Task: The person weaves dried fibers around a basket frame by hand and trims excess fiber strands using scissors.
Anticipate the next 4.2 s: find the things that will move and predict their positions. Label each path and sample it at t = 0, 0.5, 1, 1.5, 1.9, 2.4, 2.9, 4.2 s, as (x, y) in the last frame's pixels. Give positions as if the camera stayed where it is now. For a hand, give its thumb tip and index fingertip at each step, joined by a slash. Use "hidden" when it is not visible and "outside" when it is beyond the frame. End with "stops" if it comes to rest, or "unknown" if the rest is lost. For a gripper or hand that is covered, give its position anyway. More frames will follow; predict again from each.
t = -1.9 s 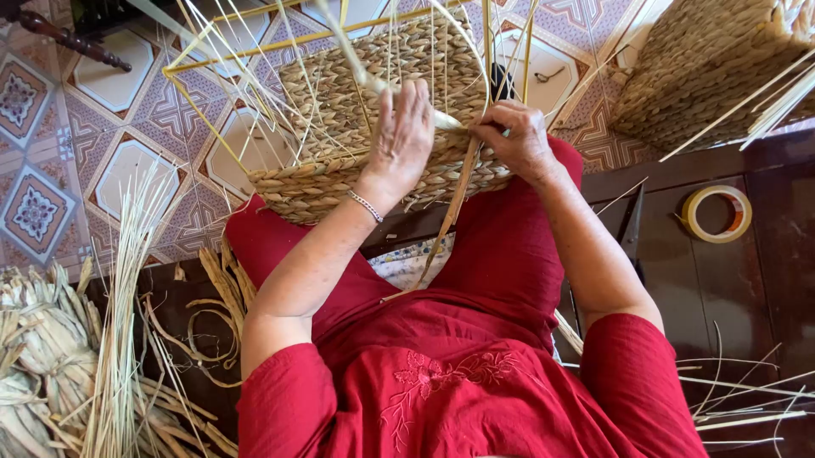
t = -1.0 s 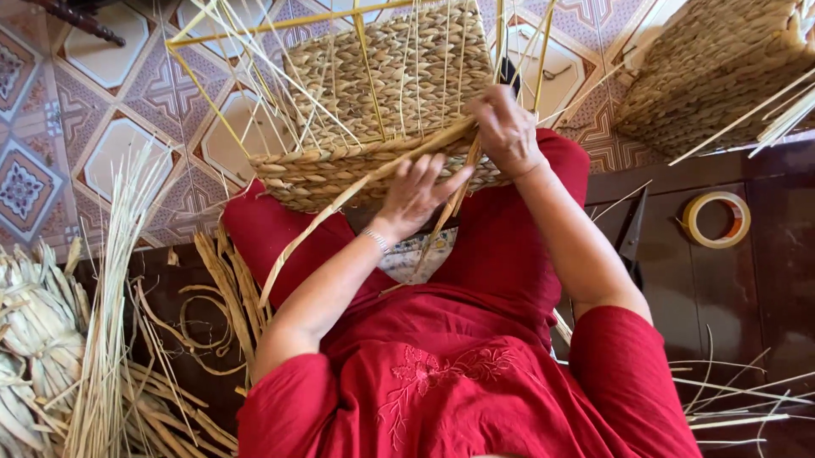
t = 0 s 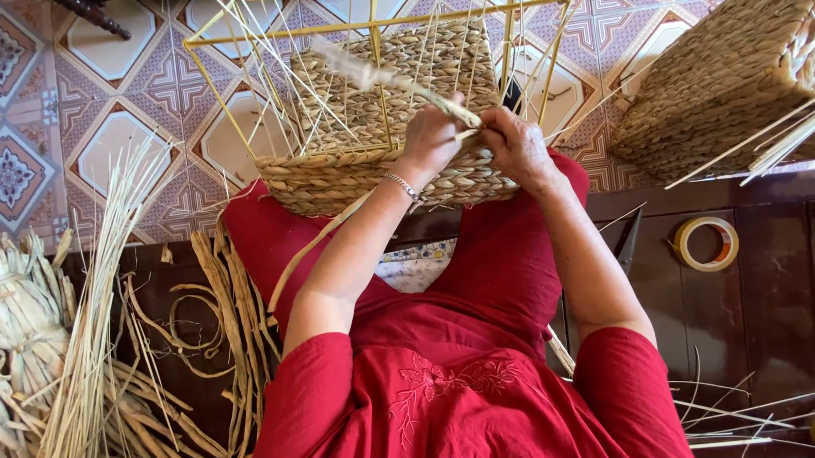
long dried fiber strand: (315, 239) (392, 224) (387, 236) (385, 240) (298, 192) (393, 94) (327, 167) (296, 185)
short dried fiber strand: (401, 84) (378, 148) (424, 150) (414, 159) (414, 183) (413, 214) (412, 247) (386, 116)
left hand: (470, 120)/(464, 117) (463, 187)/(475, 176) (404, 159)/(408, 148) (407, 182)/(390, 169) (372, 152)/(379, 146) (463, 117)/(462, 90) (454, 189)/(449, 173) (430, 135)/(426, 107)
right hand: (484, 131)/(483, 121) (475, 127)/(474, 123) (469, 130)/(474, 134) (471, 124)/(484, 106) (470, 152)/(457, 129) (471, 140)/(467, 128) (453, 135)/(459, 136) (451, 136)/(445, 122)

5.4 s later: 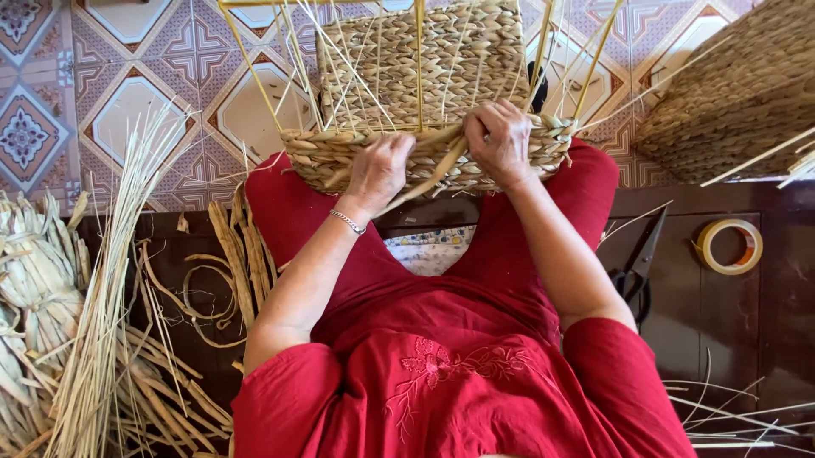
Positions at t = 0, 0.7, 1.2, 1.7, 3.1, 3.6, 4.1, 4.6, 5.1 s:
long dried fiber strand: (427, 183) (330, 168) (417, 49) (441, 51) (323, 80) (369, 89) (322, 164) (310, 137) (327, 173)
short dried fiber strand: (427, 137) (421, 135) hidden hidden hidden hidden (422, 158) (422, 146) (422, 135)
left hand: (401, 142)/(409, 138) (397, 151)/(398, 145) (445, 113)/(451, 86) (463, 124)/(454, 113) (404, 128)/(408, 107) (449, 169)/(444, 153) (399, 149)/(385, 132) (379, 115)/(383, 99) (426, 103)/(422, 70)
right hand: (473, 114)/(471, 122) (466, 135)/(461, 118) (470, 127)/(471, 115) (471, 118)/(474, 117) (449, 124)/(451, 123) (458, 116)/(458, 119) (451, 107)/(465, 87) (438, 124)/(437, 117) (444, 119)/(438, 116)

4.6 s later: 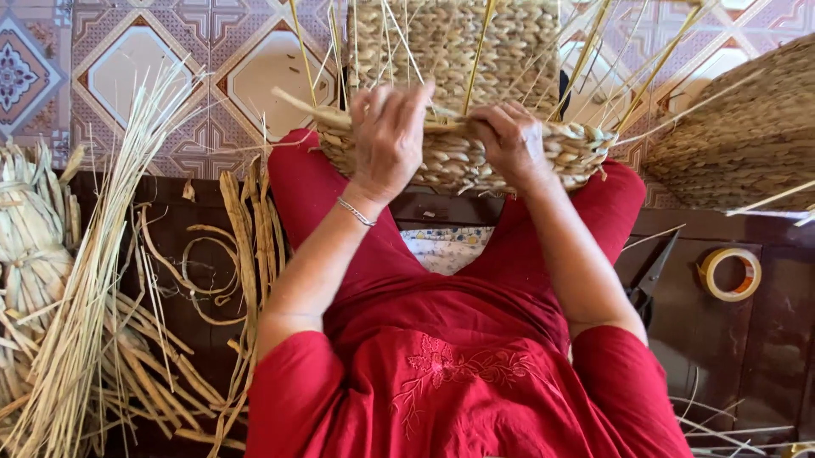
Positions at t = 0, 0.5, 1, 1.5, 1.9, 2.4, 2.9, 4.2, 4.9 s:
black scissors: (647, 282) (647, 282) (647, 282) (647, 282) (658, 286) (674, 289) (488, 216) (608, 295) (641, 288)
long dried fiber strand: (334, 117) (340, 155) (353, 166) (369, 154) (452, 147) (406, 141) (366, 155) (307, 161) (307, 161)
short dried fiber strand: (449, 141) (451, 129) (436, 135) (421, 126) (403, 121) (400, 120) (411, 125) hidden hidden
dried fiber strand with dark curled tip: hidden hidden hidden hidden hidden hidden hidden (179, 173) (294, 138)
left hand: (417, 103)/(425, 88) (458, 97)/(459, 63) (420, 138)/(411, 140) (415, 120)/(409, 121) (411, 117)/(408, 116) (399, 121)/(396, 121) (400, 124)/(403, 133) (191, 181)/(182, 179) (414, 127)/(407, 122)
right hand: (473, 120)/(474, 113) (478, 116)/(472, 112) (478, 119)/(480, 104) (656, 229)/(655, 221) (624, 304)/(640, 302) (648, 288)/(680, 289) (534, 229)/(484, 216) (622, 282)/(646, 279) (630, 186)/(629, 185)

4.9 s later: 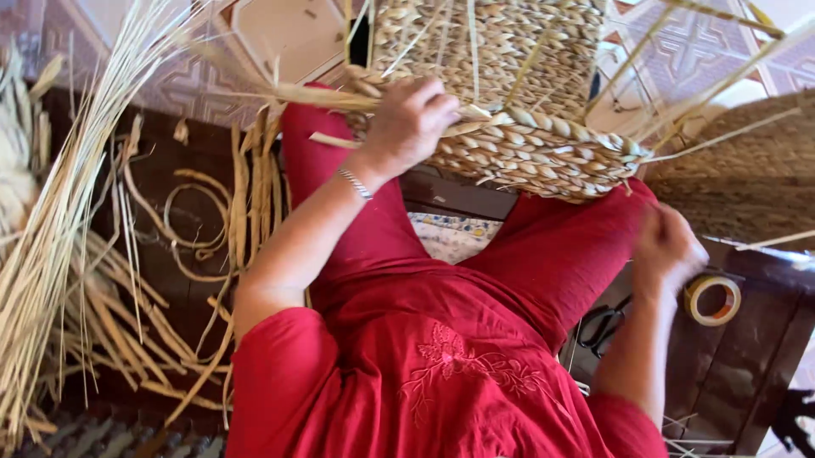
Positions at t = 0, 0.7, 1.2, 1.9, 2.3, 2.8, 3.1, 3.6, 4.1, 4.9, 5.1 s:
partly woven basket with yellow frame: (490, 83) (500, 83) (508, 77) (513, 78) (514, 81) (514, 82) (513, 80) (511, 75) (516, 78) (522, 80) (516, 79)
long dried fiber strand: (376, 144) (401, 153) (440, 25) (461, 108) (479, 117) (474, 140) (442, 137) (390, 133) (395, 136) (469, 125) (458, 106)
dried fiber strand with dark curled tip: (334, 98) (384, 94) (344, 93) (350, 112) (343, 100) (342, 114) (345, 67) (430, 12) (365, 62) (371, 91) (352, 102)
left hand: (461, 112)/(456, 105) (451, 153)/(448, 136) (486, 107)/(487, 99) (482, 138)/(490, 137) (439, 104)/(445, 100) (433, 132)/(435, 124) (444, 95)/(436, 91) (479, 103)/(502, 58) (441, 110)/(459, 118) (434, 132)/(432, 113) (421, 100)/(429, 97)
right hand: (654, 213)/(653, 212) (512, 116)/(513, 113) (514, 124)/(513, 114) (514, 118)/(515, 108) (505, 120)/(510, 117) (515, 111)/(503, 99) (499, 135)/(495, 114) (508, 116)/(507, 105) (510, 102)/(505, 94) (510, 101)/(508, 97) (496, 105)/(489, 94)

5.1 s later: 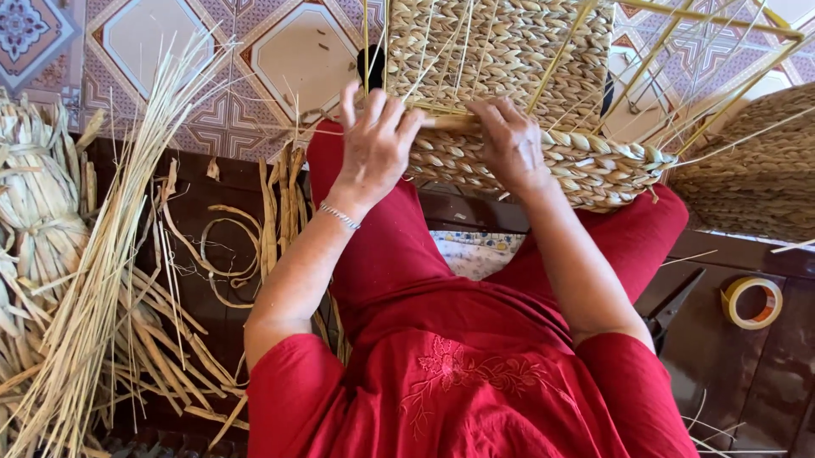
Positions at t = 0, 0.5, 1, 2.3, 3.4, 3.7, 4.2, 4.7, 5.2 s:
partly woven basket with yellow frame: (502, 89) (493, 93) (500, 94) (473, 101) (489, 105) (497, 102) stops
long dried fiber strand: (439, 122) (429, 58) (433, 114) (406, 100) hidden hidden hidden hidden hidden
dried fiber strand with dark curled tip: (344, 125) (348, 126) (340, 132) (375, 145) (340, 145) (341, 132) (346, 67) (371, 77) (409, 124)
long tan fiber strand: hidden hidden hidden (209, 165) (329, 92) (302, 121) (293, 132) (311, 155) (286, 202)
left hand: (409, 117)/(416, 114) (458, 105)/(467, 82) (426, 124)/(421, 102) (214, 178)/(211, 177) (457, 124)/(460, 122) (404, 149)/(407, 138) (443, 141)/(448, 128) (425, 92)/(436, 87) (402, 131)/(401, 102)
right hand: (481, 116)/(473, 106) (482, 118)/(476, 108) (468, 120)/(465, 114) (481, 107)/(472, 106) (476, 119)/(482, 118) (475, 112)/(464, 104) (464, 125)/(461, 119) (475, 118)/(473, 109) (458, 123)/(454, 118)

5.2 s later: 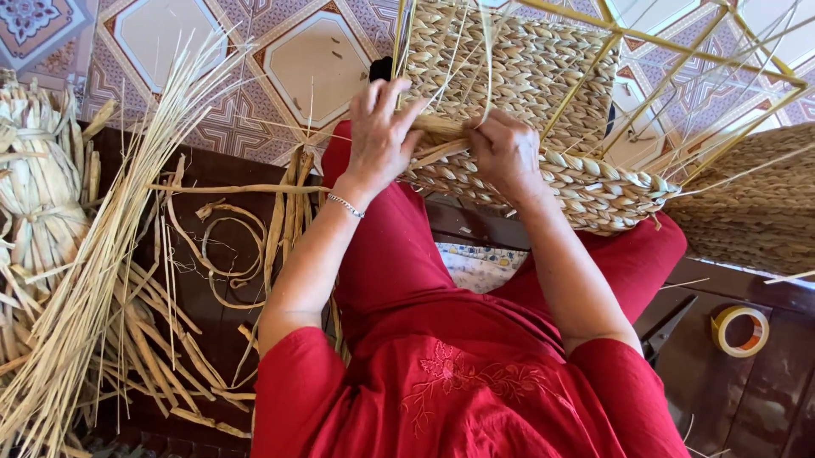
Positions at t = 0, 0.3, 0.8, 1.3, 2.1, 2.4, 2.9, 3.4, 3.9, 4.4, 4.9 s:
dried fiber strand with dark curled tip: (427, 125) (425, 154) (320, 55) (351, 100) (355, 131) (334, 109) (338, 114) (326, 92) (329, 70) (318, 105) (312, 126)
long tan fiber strand: (299, 190) (299, 191) (351, 157) (409, 120) (303, 97) (280, 55) (293, 125) (267, 78) (288, 136) (293, 157) (290, 173)
left hand: (419, 131)/(422, 102) (424, 165)/(416, 149) (419, 99)/(430, 79) (448, 175)/(448, 172) (399, 128)/(424, 134) (422, 124)/(412, 89) (414, 159)/(406, 137) (413, 106)/(416, 92) (446, 79)/(452, 71) (403, 111)/(386, 76) (387, 114)/(374, 109)
right hand: (475, 128)/(471, 122) (484, 118)/(487, 107) (462, 131)/(462, 120) (463, 122)/(464, 118) (457, 118)/(458, 115) (453, 122)/(453, 121) (462, 111)/(464, 113) (449, 119)/(448, 112) (457, 114)/(453, 104) (436, 117)/(433, 116) (439, 101)/(447, 102)

